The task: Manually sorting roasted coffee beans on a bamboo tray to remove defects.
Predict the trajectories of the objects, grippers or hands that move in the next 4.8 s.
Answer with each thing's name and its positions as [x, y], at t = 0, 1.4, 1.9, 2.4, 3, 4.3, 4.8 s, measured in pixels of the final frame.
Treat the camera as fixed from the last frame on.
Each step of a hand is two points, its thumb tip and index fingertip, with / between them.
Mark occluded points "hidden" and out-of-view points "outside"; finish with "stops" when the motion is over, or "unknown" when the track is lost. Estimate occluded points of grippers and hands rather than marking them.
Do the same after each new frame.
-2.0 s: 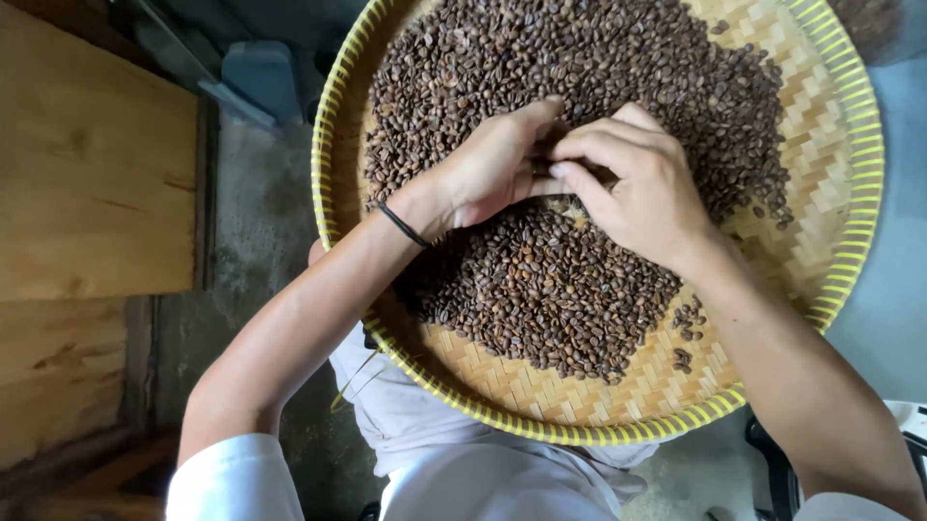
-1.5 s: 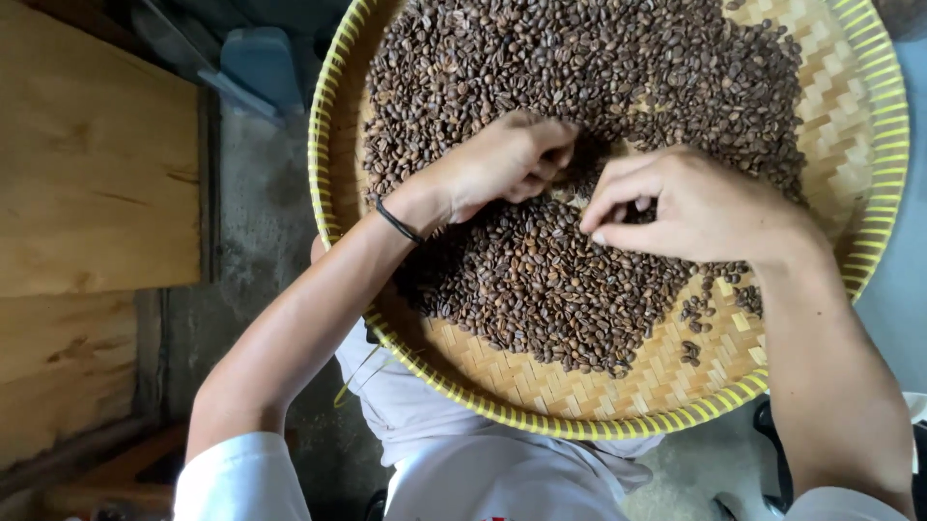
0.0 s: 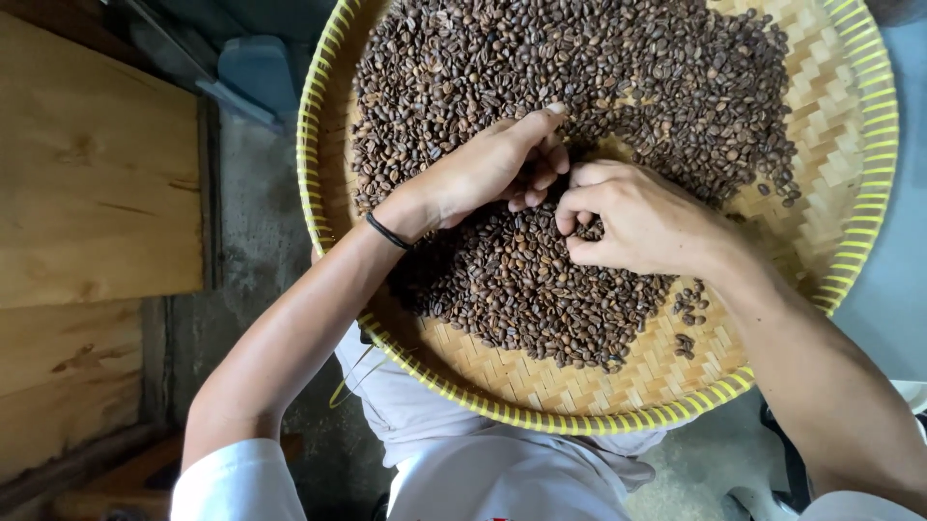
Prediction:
left hand: [556, 109]/[557, 171] [542, 161]/[580, 152] [503, 169]/[560, 137] [439, 53]/[463, 26] [503, 221]/[491, 219] [515, 246]/[511, 207] [506, 249]/[508, 227]
right hand: [573, 239]/[576, 235] [632, 156]/[613, 144] [640, 153]/[623, 142] [584, 190]/[559, 156] [630, 127]/[600, 86] [598, 109]/[564, 104] [518, 143]/[502, 137]

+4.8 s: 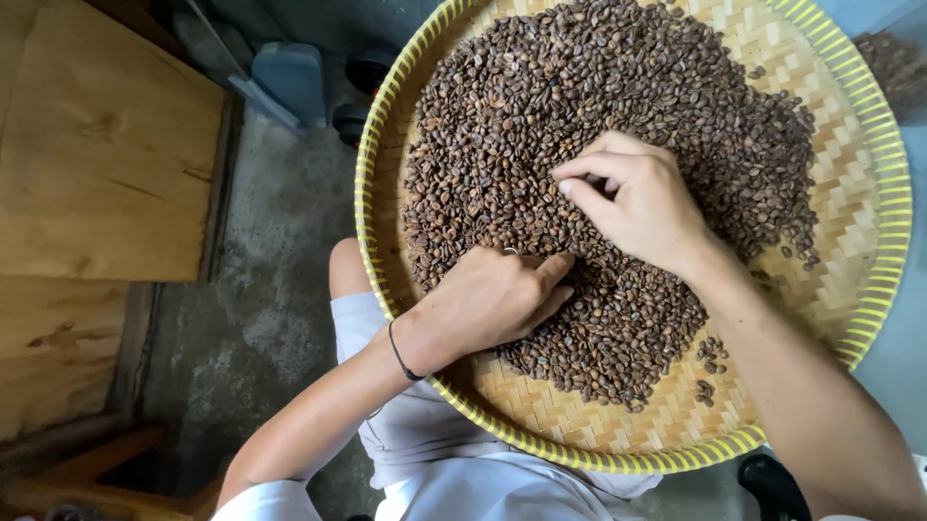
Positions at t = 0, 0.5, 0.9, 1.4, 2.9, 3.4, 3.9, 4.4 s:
left hand: [556, 284]/[557, 262] [498, 181]/[501, 165] [538, 190]/[551, 185] [531, 121]/[528, 109] [522, 110]/[547, 133] [505, 88]/[495, 116] [501, 171]/[525, 157] [537, 195]/[543, 195]
right hand: [573, 183]/[558, 175] [558, 189]/[552, 185] [619, 160]/[608, 141] [610, 162]/[591, 154] [638, 138]/[613, 133] [611, 155]/[600, 154] [610, 163]/[607, 161] [645, 157]/[627, 139]

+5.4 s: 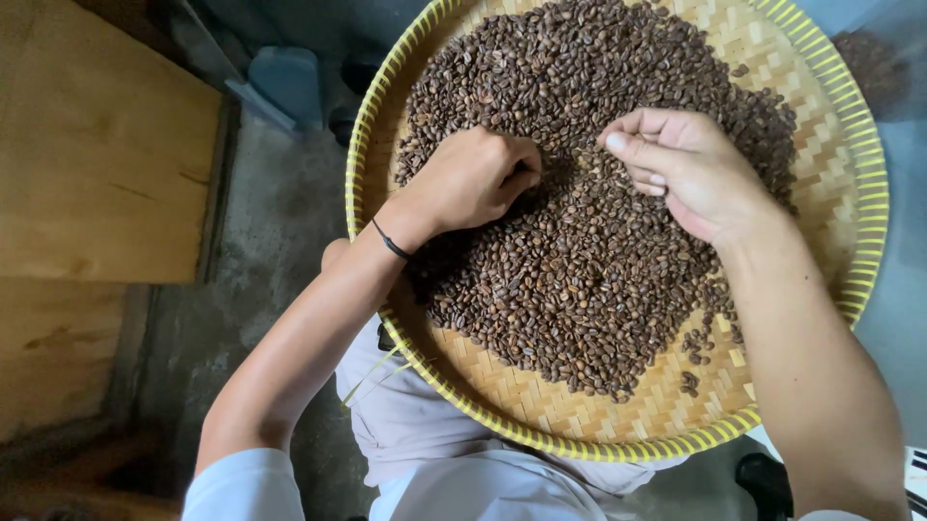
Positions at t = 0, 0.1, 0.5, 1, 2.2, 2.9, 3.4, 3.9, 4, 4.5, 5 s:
left hand: [522, 178]/[527, 176] [523, 180]/[528, 177] [536, 169]/[542, 163] [535, 167]/[541, 159] [557, 192]/[567, 191] [546, 104]/[539, 124] [487, 75]/[501, 87] [515, 113]/[539, 99] [511, 117]/[538, 98] [520, 110]/[547, 116] [529, 102]/[549, 120]
right hand: [615, 144]/[604, 143] [626, 136]/[616, 140] [633, 125]/[614, 122] [595, 194]/[585, 187] [645, 141]/[628, 140] [666, 133]/[649, 140] [597, 180]/[594, 177] [621, 161]/[613, 158] [619, 162]/[617, 153] [583, 184]/[581, 175] [586, 187]/[581, 176]

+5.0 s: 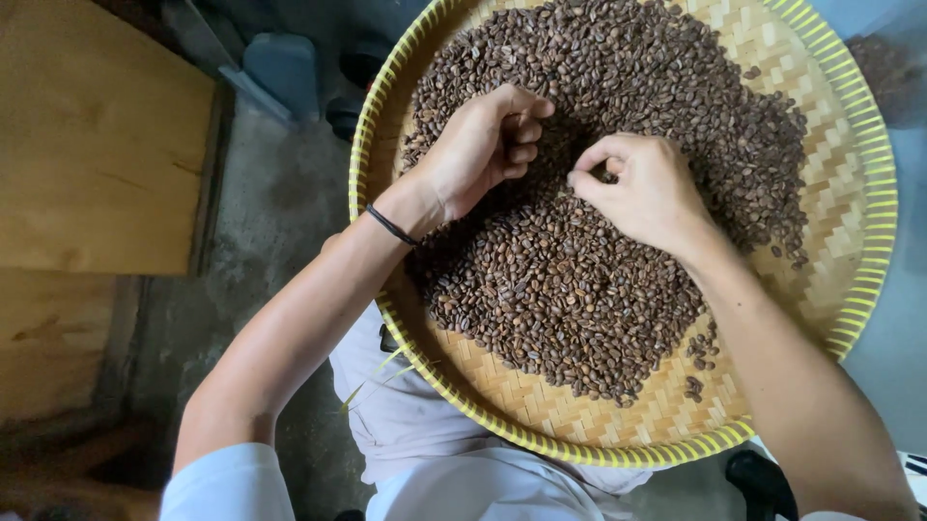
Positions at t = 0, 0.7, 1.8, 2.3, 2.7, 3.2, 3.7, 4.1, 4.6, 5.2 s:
small handful of defective coffee beans: hidden hidden [540, 131] [574, 149] [611, 152] [634, 195] [631, 177] hidden hidden hidden
left hand: [527, 101]/[548, 119] [555, 107]/[587, 128] [517, 61]/[569, 93] [528, 59]/[627, 114] [575, 86]/[668, 104] [639, 151]/[685, 106] [571, 79]/[603, 29] [542, 214]/[554, 161] [555, 257]/[574, 214] [520, 258]/[534, 223]
right hand: [584, 187]/[579, 177] [590, 166]/[565, 157] [611, 168]/[606, 162] [648, 118]/[632, 105] [673, 105]/[610, 118] [676, 109]/[605, 115] [669, 109]/[590, 128] [612, 146]/[632, 197] outside outside

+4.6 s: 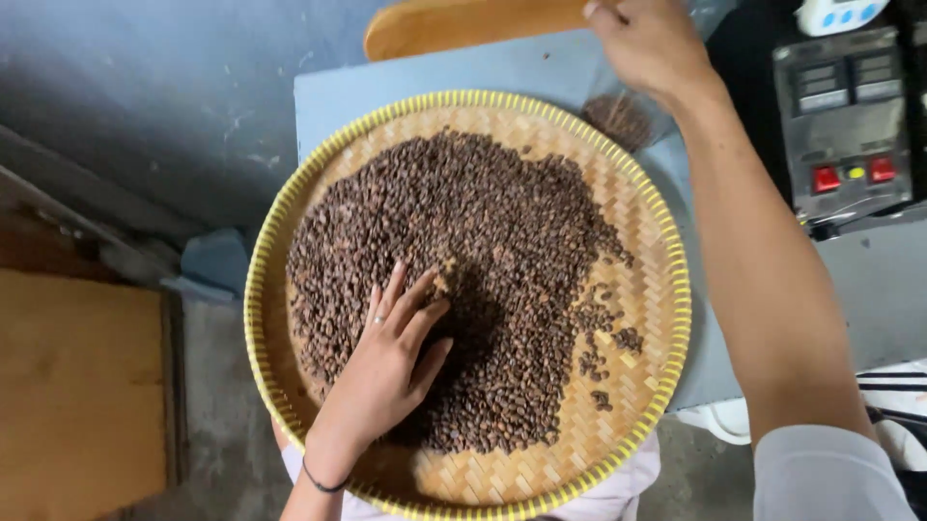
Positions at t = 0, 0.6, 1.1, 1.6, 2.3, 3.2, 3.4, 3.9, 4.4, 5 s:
small handful of defective coffee beans: hidden hidden hidden hidden hidden hidden hidden [285, 260] [324, 254] [396, 272]
left hand: [445, 345]/[446, 306] [418, 358]/[419, 324] [423, 356]/[417, 317] [423, 359]/[415, 320] [402, 348]/[396, 313] [359, 216]/[413, 227] [354, 223]/[385, 233] [250, 235]/[272, 238] [295, 223]/[324, 226] [369, 222]/[424, 232]
right hand: [598, 13]/[611, 19] [656, 23]/[637, 24] [452, 265]/[446, 252] [421, 225]/[412, 218] [422, 211]/[413, 207] [411, 247]/[398, 243] [405, 235]/[384, 228] [406, 289]/[400, 282] [429, 255]/[413, 244] [419, 253]/[414, 240]

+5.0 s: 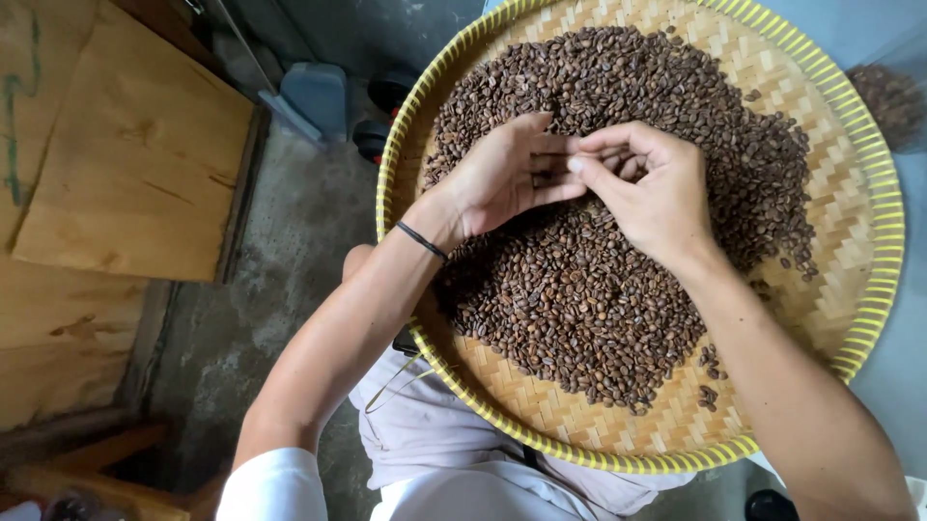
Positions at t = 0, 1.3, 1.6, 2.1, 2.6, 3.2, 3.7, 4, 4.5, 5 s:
small handful of defective coffee beans: [540, 177] hidden hidden hidden hidden hidden [647, 189] [640, 167] hidden hidden
left hand: [545, 107]/[587, 145] [484, 89]/[504, 117] [629, 292]/[592, 289] [583, 197]/[572, 178] [529, 144]/[505, 126] [573, 118]/[580, 154] [684, 105]/[687, 81] [647, 70]/[640, 22] [562, 166]/[534, 101] [619, 223]/[583, 144]
right hand: [580, 165]/[584, 148] [648, 127]/[627, 97] [679, 122]/[664, 99] [633, 196]/[621, 167] [658, 191]/[645, 180] [647, 130]/[625, 114] [680, 107]/[618, 117] [647, 118]/[616, 141] outside outside

